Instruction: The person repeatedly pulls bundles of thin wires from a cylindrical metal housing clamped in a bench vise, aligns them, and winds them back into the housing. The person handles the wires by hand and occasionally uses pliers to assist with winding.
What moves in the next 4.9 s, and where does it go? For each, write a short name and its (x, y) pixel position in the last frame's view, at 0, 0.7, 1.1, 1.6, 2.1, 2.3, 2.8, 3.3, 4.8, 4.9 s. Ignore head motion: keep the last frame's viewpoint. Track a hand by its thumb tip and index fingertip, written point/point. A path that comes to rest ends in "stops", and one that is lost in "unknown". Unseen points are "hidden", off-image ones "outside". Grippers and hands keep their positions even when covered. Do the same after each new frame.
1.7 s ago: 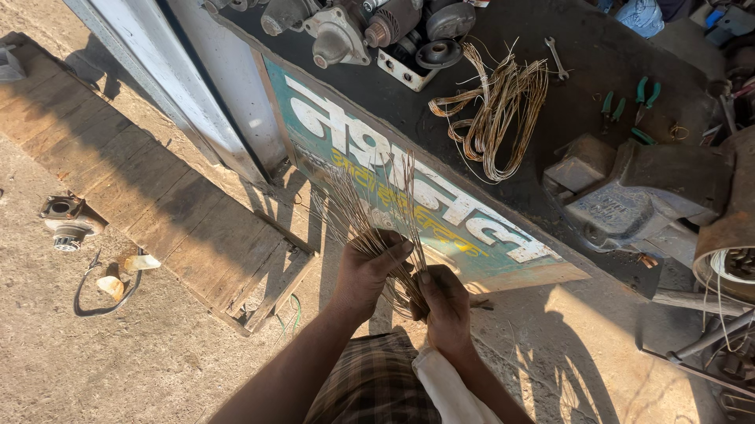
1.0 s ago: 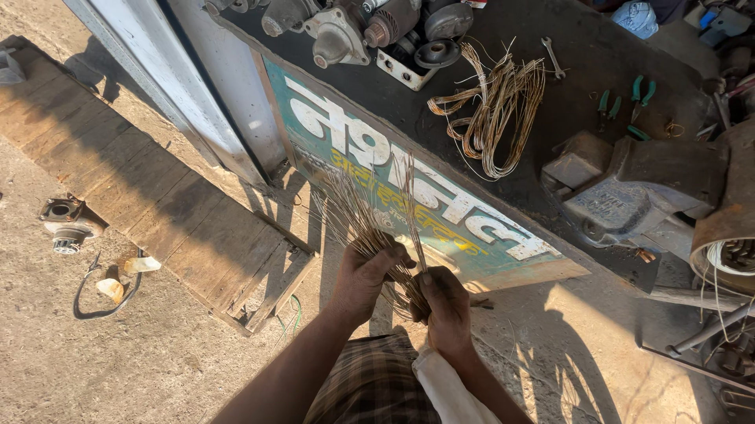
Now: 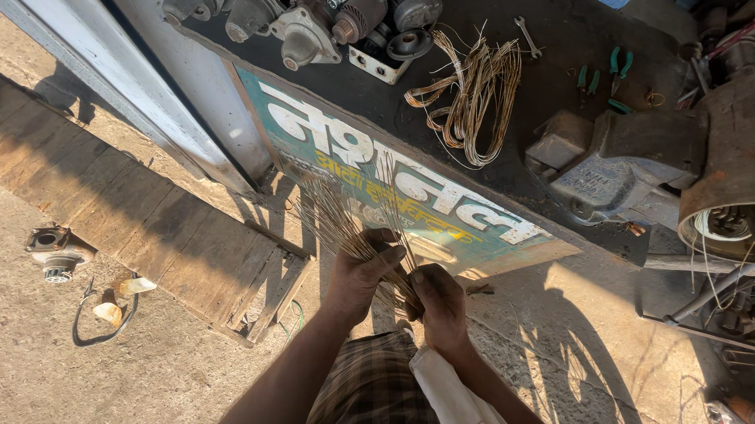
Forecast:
bundle of thin copper and white wires: (366, 249) (366, 251) (365, 248) (365, 247) (364, 249) (362, 249) (357, 249) (355, 248) (400, 210) (409, 185)
left hand: (397, 253)/(393, 246) (401, 253)/(396, 256) (400, 251)/(398, 251) (401, 254)/(394, 249) (398, 256)/(393, 249) (399, 253)/(395, 249) (399, 252)/(395, 251) (399, 255)/(392, 255) (378, 304)/(389, 321) (393, 313)/(403, 315)
right hand: (422, 276)/(413, 282) (425, 277)/(414, 281) (426, 279)/(415, 281) (427, 278)/(416, 282) (420, 279)/(410, 281) (415, 283)/(408, 282) (421, 280)/(413, 281) (419, 280)/(412, 283) (456, 275)/(447, 280) (476, 272)/(462, 278)

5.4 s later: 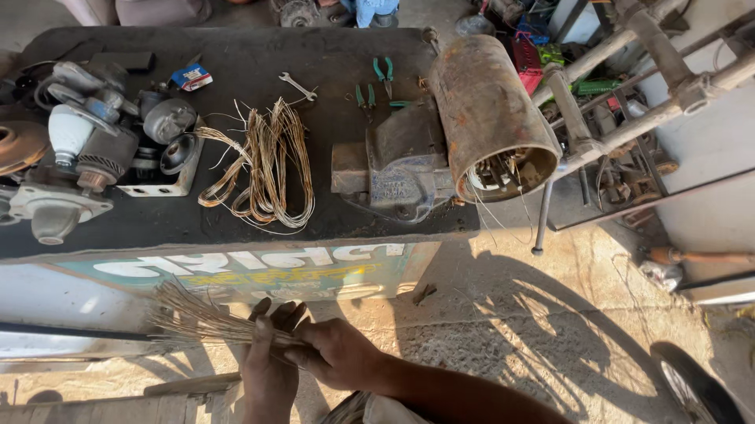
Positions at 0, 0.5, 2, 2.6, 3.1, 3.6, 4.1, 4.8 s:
bundle of thin copper and white wires: (245, 331) (230, 279) (293, 166) stops
bundle of thin copper and white wires: hidden hidden hidden (460, 183) (460, 183) (466, 189) (475, 186) (476, 186)
left hand: (265, 322)/(271, 303) (248, 258)/(250, 248) (264, 219)/(268, 213) (376, 208)/(374, 202) (469, 197)/(462, 194) (528, 131)/(521, 118) (538, 108)/(525, 102) (538, 107)/(524, 99)
right hand: (289, 355)/(295, 347) (260, 309)/(267, 268) (306, 224)/(318, 214) (482, 220)/(485, 212) (490, 193)/(482, 181) (469, 190)/(478, 178) (481, 181)/(484, 170) (490, 188)/(485, 169)

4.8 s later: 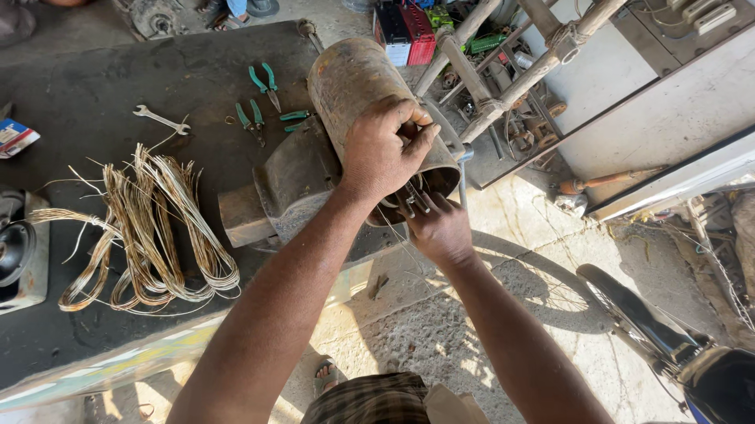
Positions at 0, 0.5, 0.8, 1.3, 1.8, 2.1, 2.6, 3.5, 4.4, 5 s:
bundle of thin copper and white wires: (399, 208) (398, 211) (405, 208) (416, 202) (415, 223) (421, 218) (421, 218) (420, 196) (423, 197) (413, 197)
left hand: (436, 130)/(420, 125) (432, 132)/(417, 126) (458, 158)/(439, 135) (467, 156)/(439, 141) (470, 171)/(443, 142) (458, 220)/(451, 210) (452, 295)/(435, 250) (444, 295)/(438, 287) (404, 247)/(404, 213) (433, 248)/(406, 221)
right hand: (413, 210)/(402, 192) (414, 200)/(404, 196) (397, 213)/(397, 196) (404, 227)/(403, 202) (428, 291)/(426, 282) (451, 308)/(449, 281) (471, 256)/(466, 238) (448, 224)/(437, 219) (448, 238)/(447, 218) (419, 226)/(411, 177)

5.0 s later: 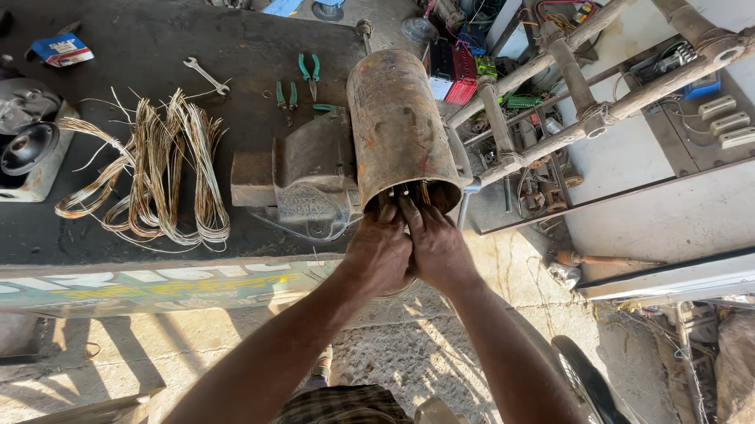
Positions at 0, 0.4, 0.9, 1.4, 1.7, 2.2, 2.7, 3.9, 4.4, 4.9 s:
bundle of thin copper and white wires: (403, 212) (396, 220) (394, 222) (377, 211) (384, 217) (386, 213) (376, 224) (386, 245) (407, 246) (408, 215)
left hand: (409, 265)/(391, 233) (405, 276)/(386, 267) (391, 291)/(371, 271) (403, 261)/(390, 243) (384, 258)/(383, 245) (365, 239)/(381, 193) (384, 247)/(379, 208) (400, 288)/(389, 276) (396, 274)/(386, 278) (405, 260)/(387, 267)
right hand: (402, 241)/(406, 191) (406, 254)/(395, 216) (402, 255)/(395, 218) (403, 232)/(386, 211) (395, 241)/(388, 215) (376, 253)/(380, 211) (403, 258)/(392, 218) (408, 267)/(402, 251) (421, 220)/(409, 219) (413, 186)/(398, 203)

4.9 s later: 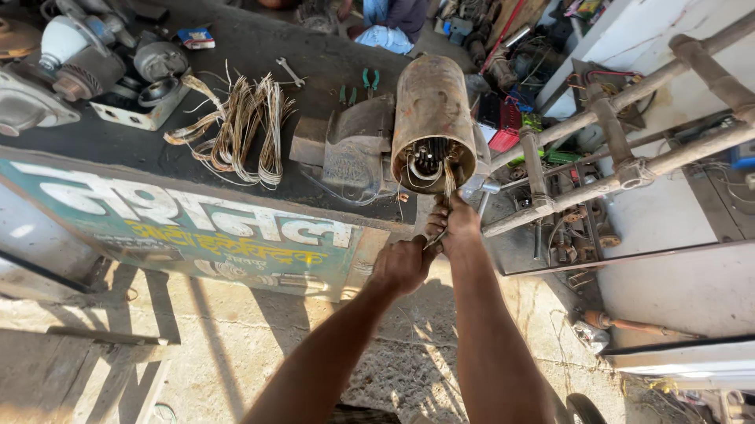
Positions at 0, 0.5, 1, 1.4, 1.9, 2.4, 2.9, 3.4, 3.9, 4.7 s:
bundle of thin copper and white wires: (447, 206) (446, 225) (441, 224) (405, 291) (410, 335) (277, 264) (261, 273) (244, 147) (257, 153) (257, 153)
small bundle of thin white wires: (425, 175) (425, 175) (425, 175) (425, 175) (425, 175) (425, 175) (425, 175) (425, 175) (425, 175) (412, 197)
left hand: (438, 247)/(421, 254) (426, 289)/(415, 298) (414, 300)/(406, 308) (405, 423)/(396, 399) (388, 399)/(419, 302) (268, 304)/(283, 266) (260, 283)/(261, 279) (246, 159)/(263, 163) (337, 222)/(337, 214) (388, 236)/(395, 218)
right hand: (455, 191)/(440, 202) (455, 227)/(441, 242) (443, 242)/(430, 257) (430, 344)/(417, 365) (432, 353)/(423, 362) (241, 248)/(252, 242) (232, 237)/(232, 258) (317, 242)/(315, 239) (412, 237)/(421, 217) (415, 213)/(413, 200)

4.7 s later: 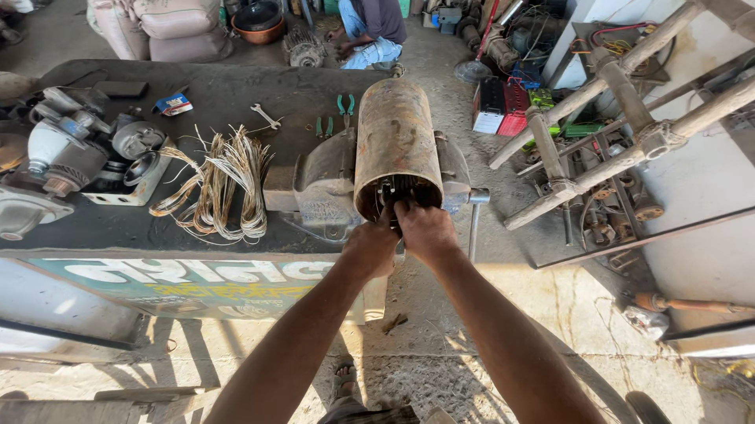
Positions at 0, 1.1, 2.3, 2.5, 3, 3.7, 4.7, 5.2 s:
small bundle of thin white wires: (396, 212) (387, 215) (388, 203) (388, 207) (399, 208) (389, 206) (329, 397) (245, 326)
left hand: (381, 255)/(388, 233) (390, 270)/(386, 244) (330, 220)/(340, 223) (328, 178)/(337, 176) (430, 153)/(419, 141) (406, 155)/(394, 134) (279, 325)/(291, 328) (267, 295)/(282, 295)
right hand: (408, 225)/(404, 211) (396, 237)/(394, 219) (357, 229)/(384, 198) (371, 232)/(387, 212) (383, 220)/(392, 198) (379, 228)/(380, 215) outside (247, 388)/(259, 375)

